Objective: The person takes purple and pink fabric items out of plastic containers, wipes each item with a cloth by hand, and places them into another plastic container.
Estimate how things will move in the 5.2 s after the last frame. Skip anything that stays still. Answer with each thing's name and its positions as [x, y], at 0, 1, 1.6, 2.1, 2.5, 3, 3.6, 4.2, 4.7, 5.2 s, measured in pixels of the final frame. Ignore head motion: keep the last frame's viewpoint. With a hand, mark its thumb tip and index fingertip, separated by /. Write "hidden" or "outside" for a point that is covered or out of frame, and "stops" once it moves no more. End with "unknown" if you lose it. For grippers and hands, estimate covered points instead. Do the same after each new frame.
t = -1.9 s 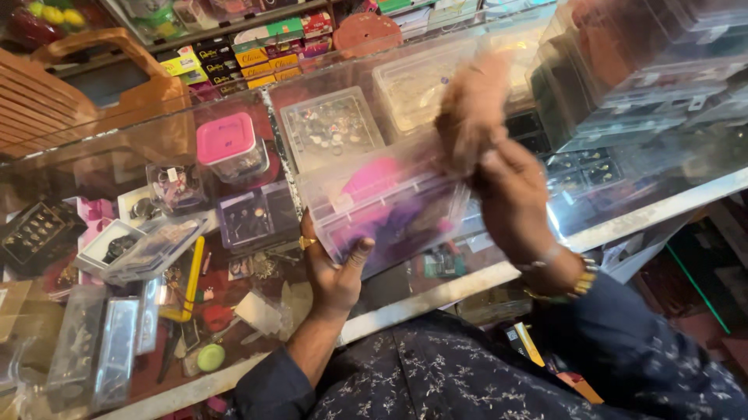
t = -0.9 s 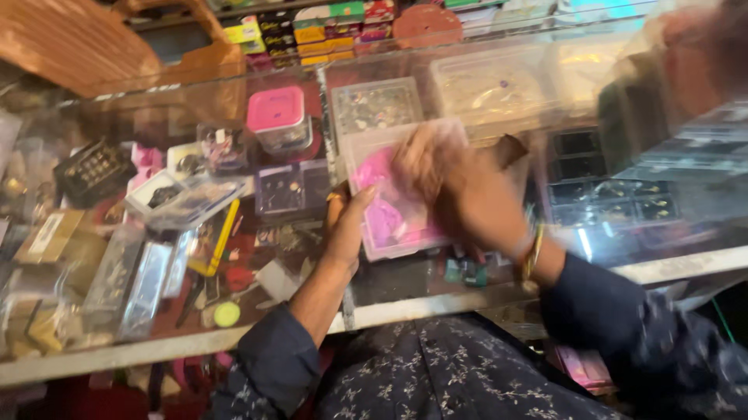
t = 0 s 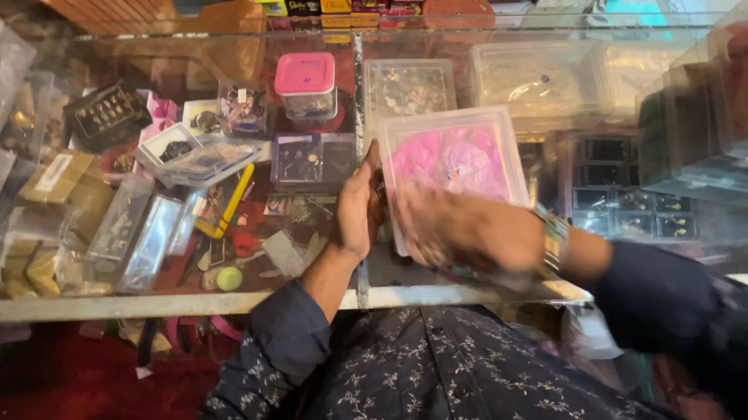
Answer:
clear plastic box with hinged lid: [451, 177] [463, 182] [488, 168] [494, 142] [506, 144] [439, 165] [472, 165] [481, 165] [471, 181] [459, 180]
brown wiping cloth: [432, 228] [527, 241] [611, 125] [403, 160] [424, 129] [479, 107] [556, 134] [578, 105] [524, 110] [514, 207]
left hand: [370, 170]/[385, 140] [429, 185]/[390, 135] [469, 172]/[467, 82] [441, 204]/[424, 161] [438, 201]/[414, 148] [441, 204]/[405, 149] [473, 199]/[439, 117] [461, 215]/[424, 149] [458, 222]/[424, 168] [426, 210]/[400, 163]
right hand: [451, 250]/[421, 222] [555, 211]/[558, 194] [613, 129]/[615, 113] [411, 177]/[400, 145] [422, 165]/[401, 137] [469, 135]/[462, 102] [542, 123]/[532, 97] [585, 111]/[568, 93] [540, 107]/[523, 104] [521, 206]/[521, 193]

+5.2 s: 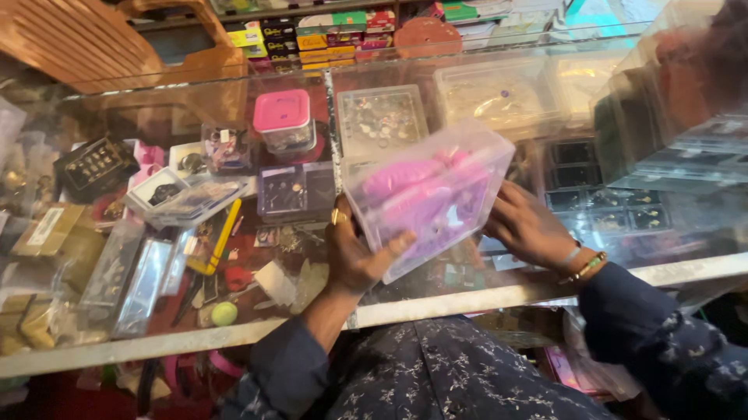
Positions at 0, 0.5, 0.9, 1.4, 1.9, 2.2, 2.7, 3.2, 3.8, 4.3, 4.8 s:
clear plastic box with hinged lid: [430, 198] [412, 225] [362, 148] [362, 165] [347, 173] [358, 127] [359, 127] [377, 137] [365, 116] [390, 142] [393, 177]
brown wiping cloth: [491, 216] [379, 153] [410, 193] [406, 170] [477, 179] [450, 146] [433, 205] [478, 163] [445, 195] [475, 186] [455, 233]
left hand: [403, 230]/[374, 189] [408, 221]/[373, 203] [316, 172]/[311, 150] [307, 177]/[318, 153] [295, 180]/[330, 161] [320, 151]/[352, 129] [335, 152]/[375, 134] [369, 190]/[364, 177] [309, 137]/[335, 129] [331, 166]/[347, 151] [359, 200]/[353, 172]
right hand: [497, 215]/[495, 203] [404, 146]/[399, 122] [394, 212]/[386, 176] [414, 206]/[383, 162] [492, 169]/[469, 125] [447, 167]/[455, 113] [440, 200]/[444, 150] [444, 173]/[460, 144] [451, 199]/[457, 151] [419, 203]/[433, 174] [460, 233]/[429, 195]

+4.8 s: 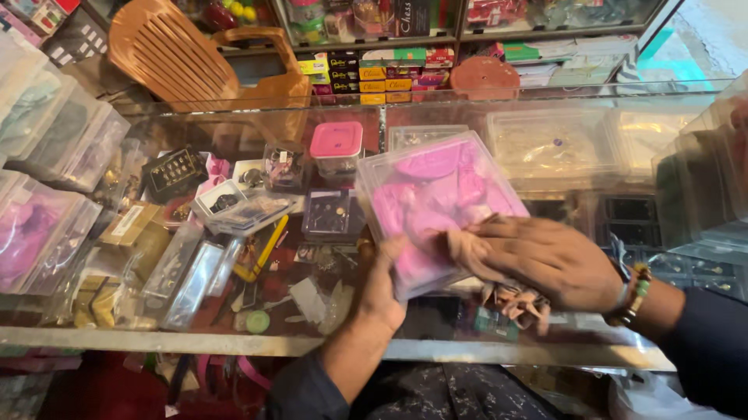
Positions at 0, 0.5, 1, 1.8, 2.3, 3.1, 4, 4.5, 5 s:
clear plastic box with hinged lid: [435, 210] [425, 208] [428, 188] [442, 203] [442, 202] [442, 202] [442, 202] [447, 200] hidden
brown wiping cloth: [497, 280] [434, 223] [484, 221] [508, 294] [495, 282] [487, 275] [487, 276] [496, 286] [597, 232]
left hand: [402, 235]/[397, 205] [399, 262]/[376, 213] [425, 256]/[397, 172] [439, 285]/[451, 249] [435, 265]/[436, 257] [431, 273]/[446, 247] [413, 271]/[429, 248] [433, 255]/[443, 238] unknown
right hand: [502, 279]/[473, 240] [420, 238]/[406, 181] [486, 219]/[486, 197] [522, 257]/[494, 266] [504, 251]/[498, 256] [499, 252]/[489, 255] [502, 246]/[481, 260] [515, 257]/[508, 261] [681, 222]/[613, 227]

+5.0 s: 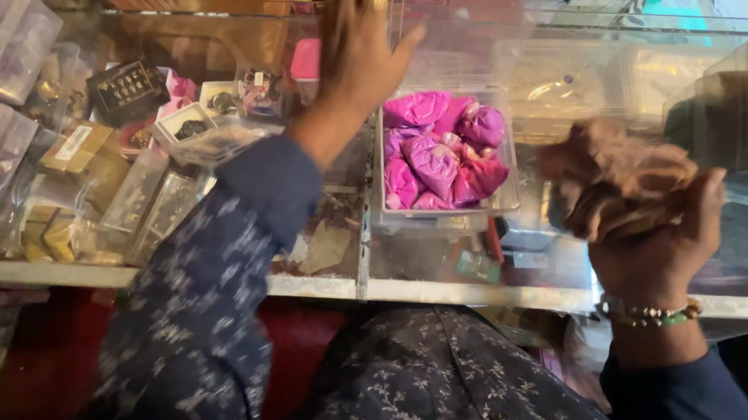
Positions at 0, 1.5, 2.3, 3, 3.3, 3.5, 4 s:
brown wiping cloth: [614, 181] [451, 197] [476, 144] [361, 232] [407, 224] [405, 135] [365, 197]
pink-purple knotted pouch: [432, 163] hidden [450, 213] [327, 227] [395, 157] [413, 221] hidden
right hand: [714, 175]/[633, 176] [476, 232]/[469, 164] [433, 173]/[449, 135] [369, 279]/[362, 233] [424, 263]/[429, 186] [437, 130]/[416, 78] [431, 258]/[413, 218]

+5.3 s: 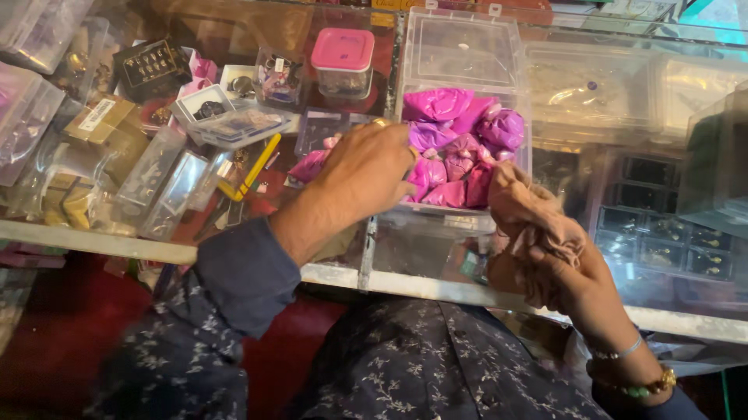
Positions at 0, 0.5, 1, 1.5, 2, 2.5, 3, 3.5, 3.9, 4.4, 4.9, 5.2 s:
brown wiping cloth: [532, 233] [548, 239] [497, 186] [471, 195] [488, 163] [371, 133] [364, 146] [336, 208] [458, 250] [496, 255] [546, 258] [569, 165]
magenta knotted pouch: [421, 177] [411, 168] [456, 218] [400, 170] [383, 177] [407, 189] [394, 186] [382, 184] [374, 183] [365, 187] stops
bright pink knotted pouch: [437, 104] [437, 104] [437, 104] [437, 104] [437, 104] [437, 104] [437, 104] [437, 104] [437, 104] [476, 111] [469, 87] [520, 203]
left hand: [407, 189]/[402, 174] [390, 192]/[382, 162] [463, 198]/[449, 185] [387, 184]/[400, 160] [368, 186]/[389, 166] [372, 173]/[390, 161] [337, 159]/[383, 123] [317, 192]/[349, 167] [369, 164]/[346, 143] [456, 131]/[453, 126] [472, 102]/[473, 90] [495, 191]/[490, 174]
right hand: [540, 252]/[533, 219] [563, 261]/[554, 220] [489, 208]/[469, 159] [442, 244]/[443, 186] [500, 183]/[473, 132] [432, 170]/[399, 177] [380, 215]/[386, 169] [350, 242]/[345, 196] [494, 259]/[474, 213] [526, 268]/[518, 214] [588, 256]/[564, 214] [531, 221]/[542, 157]

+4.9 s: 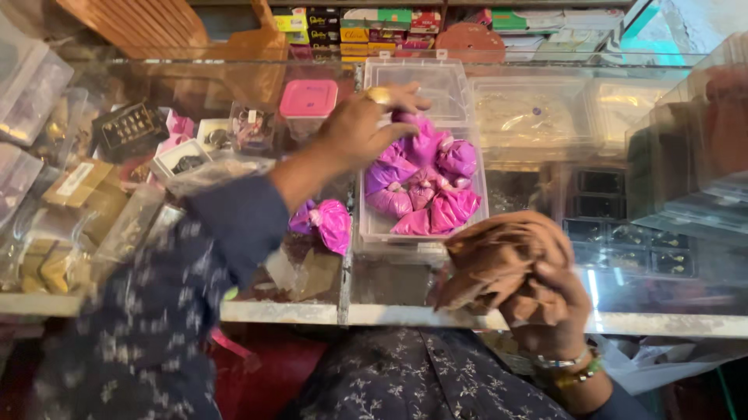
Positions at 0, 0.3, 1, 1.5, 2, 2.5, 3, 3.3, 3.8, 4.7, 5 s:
brown wiping cloth: [505, 266] [501, 180] [506, 170] [469, 237] [454, 214] [363, 217] [348, 264] [417, 257] [521, 273] [473, 285] [492, 285]
bright pink knotted pouch: [407, 120] [454, 218] [412, 208] [388, 201] [413, 213] [369, 245] [321, 293] [314, 257] [317, 236] [325, 189] [325, 189]
light purple knotted pouch: [386, 173] [386, 173] [386, 173] [386, 173] [386, 173] [386, 173] [386, 173] [386, 173] [394, 163] [499, 235] [457, 212]
left hand: [416, 132]/[416, 121] [439, 209]/[435, 194] [398, 180]/[392, 178] [364, 175]/[372, 172] [383, 203]/[388, 199] [400, 262]/[394, 247] [353, 289]/[352, 280] [316, 235]/[319, 228] [387, 154]/[380, 137] [473, 236]/[467, 221] [431, 200]/[438, 193]
right hand: [540, 260]/[516, 223] [476, 233]/[478, 175] [473, 223]/[463, 195] [427, 260]/[425, 225] [467, 210]/[454, 189] [384, 207]/[363, 197] [335, 264]/[339, 230] [391, 237]/[412, 212] [557, 252]/[536, 237] [494, 253]/[491, 224] [507, 235]/[494, 228]

